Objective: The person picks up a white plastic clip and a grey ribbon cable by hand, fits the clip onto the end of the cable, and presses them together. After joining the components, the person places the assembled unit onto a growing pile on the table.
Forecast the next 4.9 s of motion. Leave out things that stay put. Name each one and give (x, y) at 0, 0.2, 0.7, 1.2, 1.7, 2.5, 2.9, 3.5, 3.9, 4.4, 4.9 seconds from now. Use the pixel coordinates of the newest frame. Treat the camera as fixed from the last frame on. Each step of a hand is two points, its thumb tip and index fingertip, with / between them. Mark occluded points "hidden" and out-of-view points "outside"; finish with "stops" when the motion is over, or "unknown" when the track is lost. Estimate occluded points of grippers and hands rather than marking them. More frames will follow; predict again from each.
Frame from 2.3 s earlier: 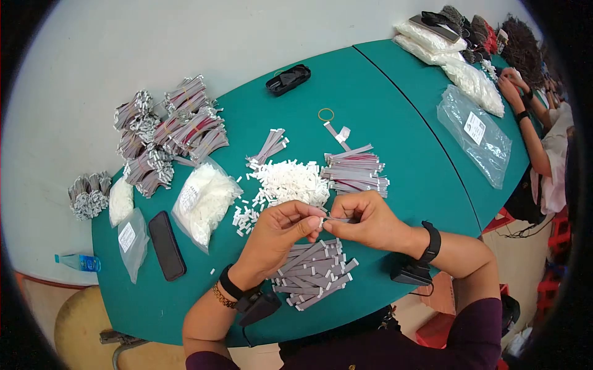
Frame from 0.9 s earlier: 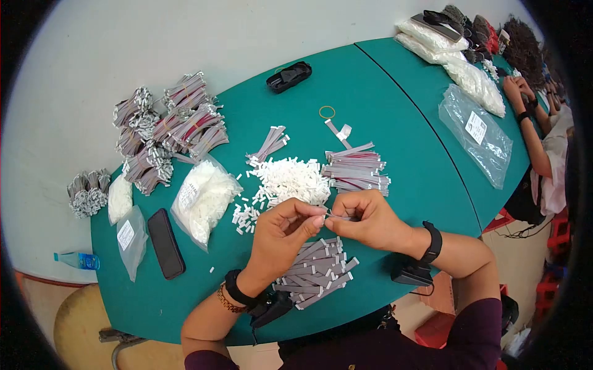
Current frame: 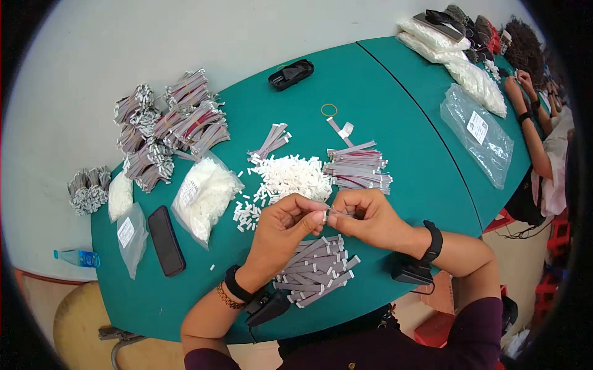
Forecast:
grey ribbon cable: (342, 215) (342, 215) (345, 215) (345, 217) (343, 217) (338, 214) (324, 212) (328, 214) stops
small white plastic clip: (324, 216) (325, 217) (324, 216) (323, 218) (326, 218) (325, 215) (321, 214) (316, 212) stops
left hand: (321, 215)/(323, 212) (321, 217)/(322, 212) (319, 212)/(323, 209) (323, 216)/(317, 227) (324, 221)/(319, 230) (323, 215)/(318, 226) (313, 211)/(311, 214) (325, 215)/(322, 210) stops
right hand: (330, 220)/(336, 228) (330, 221)/(336, 229) (331, 221)/(337, 227) (331, 222)/(338, 228) (330, 226)/(338, 235) (329, 221)/(334, 229) (335, 210)/(328, 212) stops

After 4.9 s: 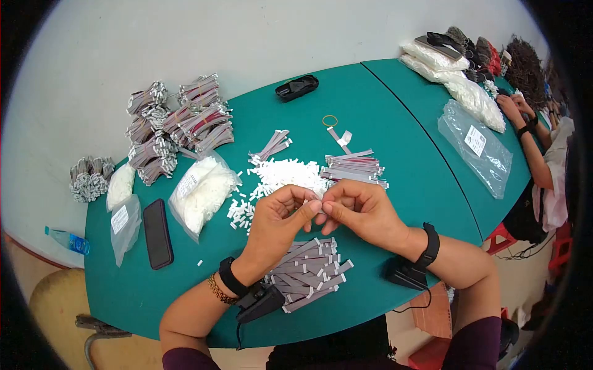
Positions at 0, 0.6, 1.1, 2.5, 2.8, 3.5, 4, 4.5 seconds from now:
small white plastic clip: (306, 202) hidden hidden hidden (320, 204) (322, 195) hidden hidden

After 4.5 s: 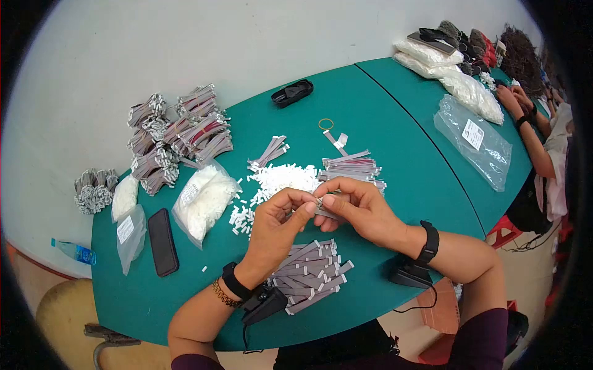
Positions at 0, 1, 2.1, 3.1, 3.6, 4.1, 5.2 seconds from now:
grey ribbon cable: (326, 212) (322, 211) (327, 224) (331, 230) stops
small white plastic clip: hidden (318, 208) (314, 215) (314, 218) stops
left hand: (314, 206)/(314, 205) (312, 207)/(318, 205) (309, 208)/(314, 217) (310, 211)/(317, 219) (311, 213)/(314, 224) stops
right hand: (327, 200)/(318, 200) (324, 208)/(325, 209) (324, 220)/(326, 220) (323, 223)/(328, 222) stops

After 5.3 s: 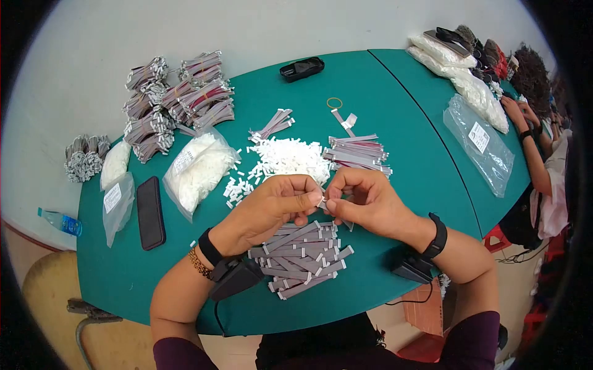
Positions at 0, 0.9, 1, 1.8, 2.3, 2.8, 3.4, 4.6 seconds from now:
grey ribbon cable: (338, 215) (339, 216) (339, 216) (344, 215) (342, 211) (344, 209) (333, 190) (330, 175)
small white plastic clip: (321, 201) (320, 199) (320, 199) (324, 196) (325, 194) (322, 194) (326, 187) hidden
left hand: (319, 193)/(318, 203) (319, 191)/(319, 202) (317, 191)/(319, 201) (323, 193)/(320, 200) (325, 193)/(319, 201) (319, 187)/(320, 196) (323, 185)/(325, 182) (326, 188)/(327, 185)
right hand: (327, 206)/(334, 205) (329, 204)/(335, 204) (329, 204)/(335, 204) (331, 201)/(334, 204) (330, 200)/(336, 202) (334, 196)/(334, 198) (336, 189)/(335, 187) (338, 190)/(343, 187)

